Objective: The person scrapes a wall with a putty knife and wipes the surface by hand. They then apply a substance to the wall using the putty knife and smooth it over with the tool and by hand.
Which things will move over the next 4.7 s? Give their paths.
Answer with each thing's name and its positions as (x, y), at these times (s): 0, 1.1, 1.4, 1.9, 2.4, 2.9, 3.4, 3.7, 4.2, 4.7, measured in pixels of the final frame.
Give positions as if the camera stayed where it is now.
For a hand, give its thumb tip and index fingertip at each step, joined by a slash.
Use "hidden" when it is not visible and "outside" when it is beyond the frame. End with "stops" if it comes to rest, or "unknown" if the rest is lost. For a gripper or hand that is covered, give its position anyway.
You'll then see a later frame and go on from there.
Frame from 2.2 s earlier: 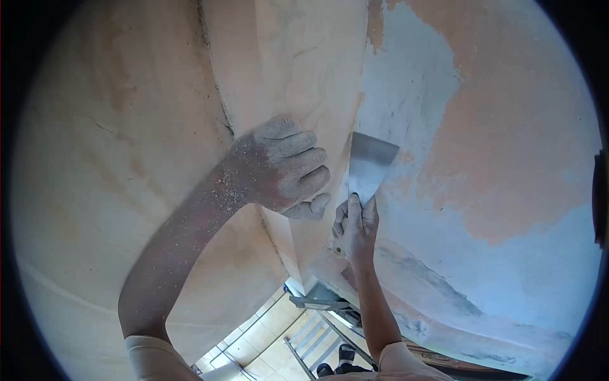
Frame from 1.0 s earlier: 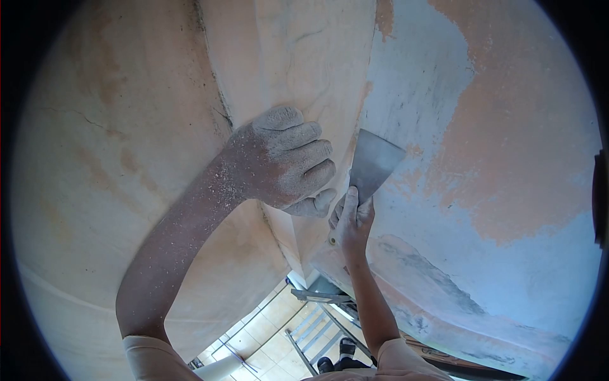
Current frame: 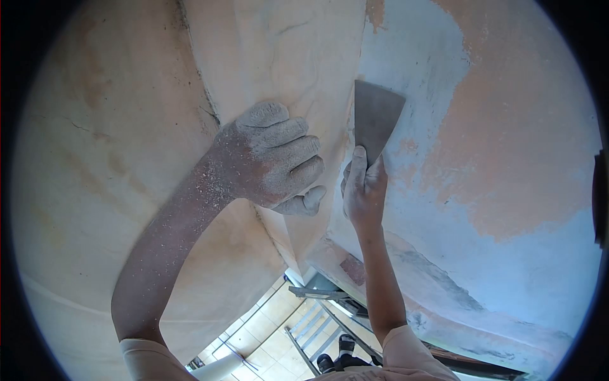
putty knife with pale wooden handle: (369, 148) (330, 311) (332, 314) (345, 301) (344, 301) (342, 296) (377, 179) (376, 169) (367, 171) (368, 171)
right hand: (353, 154)/(354, 148) (330, 321)/(331, 309) (335, 326)/(334, 313) (344, 313)/(348, 297) (343, 315)/(345, 301) (344, 307)/(343, 298) (366, 190)/(360, 189) (365, 179)/(360, 177) (356, 182)/(352, 174) (356, 179)/(358, 162)

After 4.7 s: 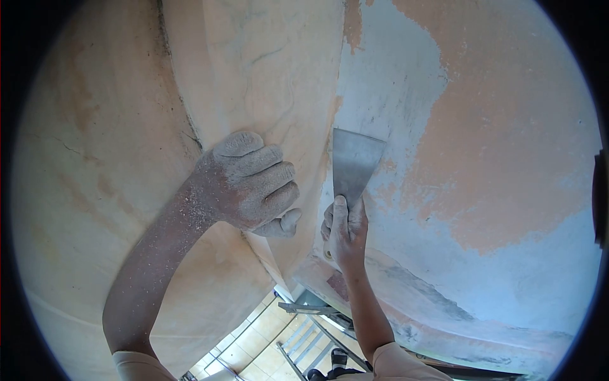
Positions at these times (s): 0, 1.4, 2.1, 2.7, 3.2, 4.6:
putty knife with pale wooden handle: (348, 190) (339, 192) (343, 194) (372, 201) (351, 213) (353, 181)
left hand: (280, 201)/(269, 195) (276, 203)/(273, 192) (280, 201)/(272, 192) (287, 201)/(264, 197) (291, 204)/(268, 196) (285, 202)/(272, 193)
right hand: (336, 199)/(339, 182) (323, 199)/(329, 185) (325, 194)/(330, 183) (359, 208)/(369, 185) (351, 221)/(355, 209) (347, 184)/(345, 171)

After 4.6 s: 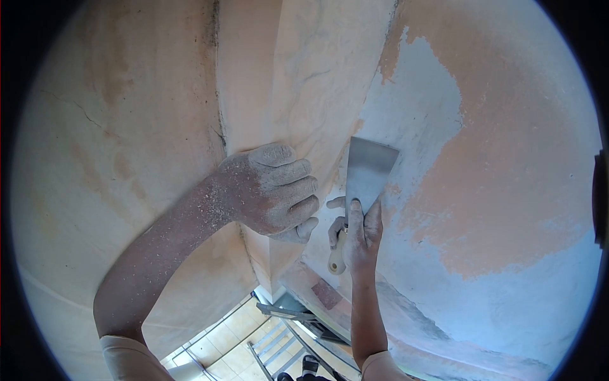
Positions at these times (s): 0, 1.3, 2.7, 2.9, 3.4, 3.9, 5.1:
putty knife with pale wooden handle: (361, 199) (371, 192) (372, 196) (372, 199) (371, 199) (369, 194) (358, 226)
left hand: (300, 211)/(291, 201) (305, 211)/(283, 206) (304, 212)/(283, 204) (305, 213)/(281, 204) (301, 211)/(281, 206) (305, 207)/(280, 205) (320, 217)/(305, 202)
right hand: (355, 201)/(354, 188) (360, 196)/(365, 180) (361, 192)/(360, 187) (363, 197)/(363, 189) (358, 197)/(361, 186) (359, 191)/(357, 189) (352, 231)/(358, 226)

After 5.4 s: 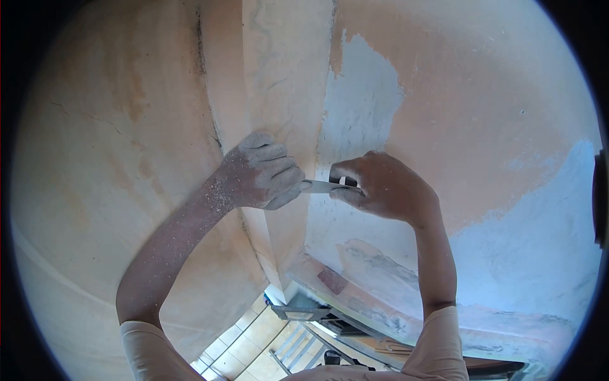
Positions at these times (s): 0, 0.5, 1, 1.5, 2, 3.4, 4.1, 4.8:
putty knife with pale wooden handle: (335, 188) (360, 182) (363, 161) (362, 177) (417, 101) (367, 80) (363, 84) (341, 96)
left hand: (303, 182)/(286, 181) (305, 174)/(284, 175) (304, 169)/(291, 170) (302, 191)/(308, 182) (288, 168)/(286, 161) (292, 169)/(277, 170) stops
right hand: (339, 198)/(341, 186) (372, 257)/(377, 210) (307, 207)/(354, 164) (318, 184)/(331, 164) (380, 127)/(394, 106) (346, 104)/(357, 86) (337, 115)/(346, 97) (335, 124)/(342, 103)

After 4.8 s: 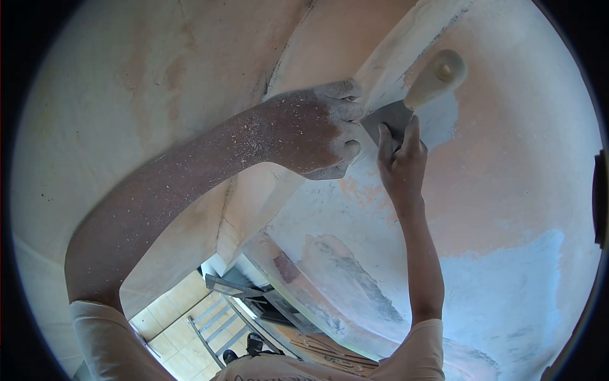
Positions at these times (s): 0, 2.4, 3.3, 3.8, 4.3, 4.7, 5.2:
putty knife with pale wooden handle: (403, 108) (399, 342) (393, 217) (382, 181) (394, 199) (433, 184) (540, 56)
left hand: (337, 154)/(325, 149) (326, 150)/(340, 143) (356, 180)/(359, 144) (342, 193)/(348, 154) (341, 194)/(350, 150) (360, 185)/(379, 140) (345, 171)/(371, 138)
right hand: (385, 127)/(401, 113) (397, 348)/(399, 343) (388, 216)/(384, 206) (391, 184)/(388, 173) (439, 255)/(440, 225) (447, 208)/(448, 183) (542, 53)/(531, 46)

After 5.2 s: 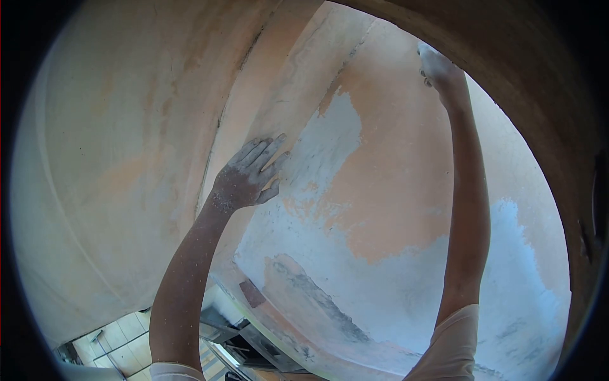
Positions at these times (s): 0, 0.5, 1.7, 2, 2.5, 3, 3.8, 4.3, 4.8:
putty knife with pale wooden handle: (424, 50) (411, 69) (386, 57) (373, 118) (417, 53) (406, 65) (415, 57) (420, 53) (420, 63)
left hand: (274, 182)/(286, 152) (271, 178)/(280, 157) (270, 177)/(272, 163) (270, 177)/(270, 164) (270, 175)/(264, 169) stops
right hand: (420, 45)/(418, 46) (413, 96)/(413, 70) (383, 74)/(389, 63) (375, 138)/(375, 124) (419, 61)/(422, 48) (415, 78)/(412, 67) (445, 52)/(446, 50) (445, 56)/(447, 57) (428, 70)/(430, 66)

